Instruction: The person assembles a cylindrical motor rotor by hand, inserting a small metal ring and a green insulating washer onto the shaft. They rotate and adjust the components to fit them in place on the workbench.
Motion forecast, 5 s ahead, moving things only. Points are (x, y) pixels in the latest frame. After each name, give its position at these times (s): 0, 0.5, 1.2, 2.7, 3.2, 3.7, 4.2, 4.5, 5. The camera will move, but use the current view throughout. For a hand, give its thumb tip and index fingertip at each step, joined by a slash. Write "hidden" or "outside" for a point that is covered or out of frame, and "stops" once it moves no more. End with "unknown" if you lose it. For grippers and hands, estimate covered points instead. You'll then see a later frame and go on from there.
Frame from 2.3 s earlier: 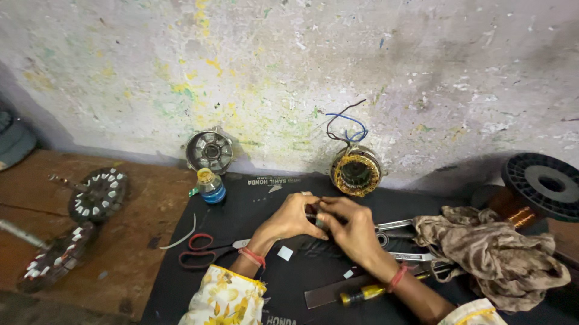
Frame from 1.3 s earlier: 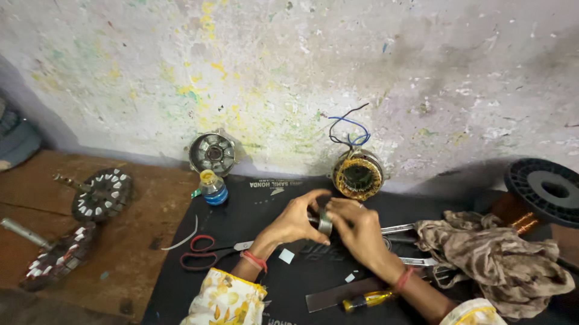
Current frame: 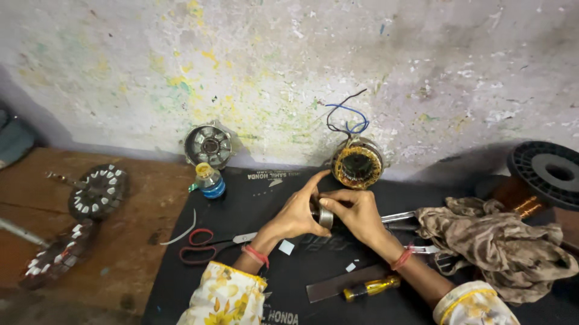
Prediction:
left hand: (328, 235)/(328, 171) (325, 235)/(325, 169) (317, 226)/(329, 216) (318, 229)/(321, 202) (322, 228)/(322, 204) (321, 229)/(320, 201) (324, 226)/(320, 199) (325, 228)/(320, 203) (324, 225)/(324, 199)
right hand: (325, 208)/(323, 201) (324, 220)/(321, 208) (331, 218)/(329, 204) (325, 213)/(323, 198) (324, 215)/(322, 202) (325, 223)/(322, 207) (326, 208)/(323, 196) (327, 208)/(324, 196) (327, 213)/(325, 196)

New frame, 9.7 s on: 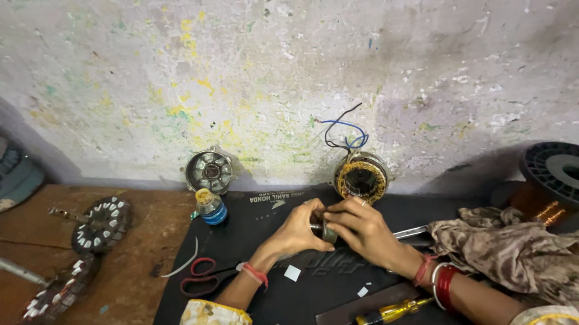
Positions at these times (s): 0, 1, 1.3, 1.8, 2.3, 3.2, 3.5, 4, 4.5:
left hand: (333, 246)/(324, 216) (333, 247)/(332, 219) (332, 248)/(332, 217) (333, 248)/(332, 219) (332, 249)/(332, 218) (334, 250)/(328, 201) (332, 250)/(329, 221) stops

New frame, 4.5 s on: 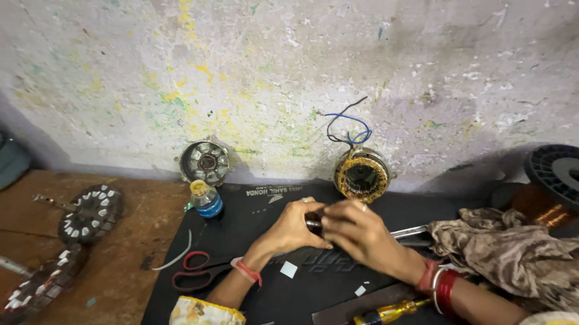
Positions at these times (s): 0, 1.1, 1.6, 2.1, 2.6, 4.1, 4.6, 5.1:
small green flat piece: hidden hidden hidden (325, 237) (324, 234) (328, 241) (334, 228) (328, 238)

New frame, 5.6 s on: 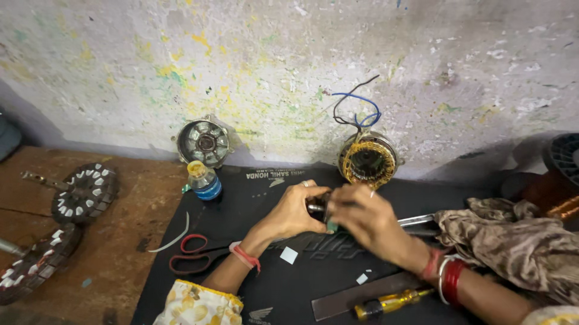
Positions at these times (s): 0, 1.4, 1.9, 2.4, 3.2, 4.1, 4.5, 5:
small green flat piece: (332, 225) (335, 216) (336, 212) (338, 208) (336, 214) (332, 225) (330, 230) (334, 219)
right hand: (334, 218)/(330, 203) (335, 220)/(332, 199) (331, 223)/(332, 203) (336, 210)/(335, 195) (337, 213)/(332, 198) (337, 219)/(334, 206) (334, 225)/(331, 215) (336, 210)/(333, 198)

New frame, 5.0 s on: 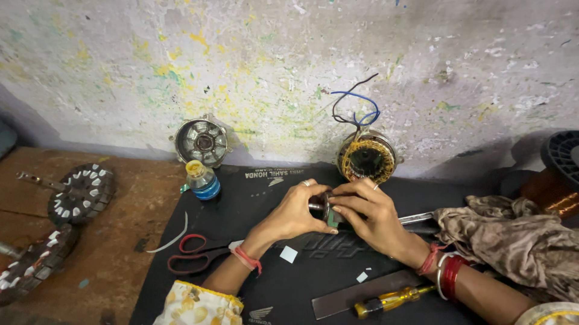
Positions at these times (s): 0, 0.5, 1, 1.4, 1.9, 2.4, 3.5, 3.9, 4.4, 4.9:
cylindrical metal motor rotor: (325, 209) (327, 209) (322, 209) (324, 209) (321, 207) (325, 209) (324, 203) (332, 198) (327, 210) (330, 209)
left hand: (332, 233)/(330, 196) (332, 228)/(328, 198) (332, 231)/(331, 199) (334, 232)/(332, 195) (332, 231)/(330, 202) (332, 232)/(330, 200) (333, 226)/(323, 202) (326, 215)/(327, 200) (333, 231)/(329, 201) (334, 230)/(332, 201)
right hand: (336, 209)/(333, 197) (329, 226)/(327, 196) (332, 221)/(329, 202) (336, 215)/(330, 199) (331, 224)/(328, 207) (332, 219)/(327, 200) (335, 211)/(331, 196) (339, 194)/(335, 183) (338, 218)/(336, 202) (339, 217)/(336, 205)

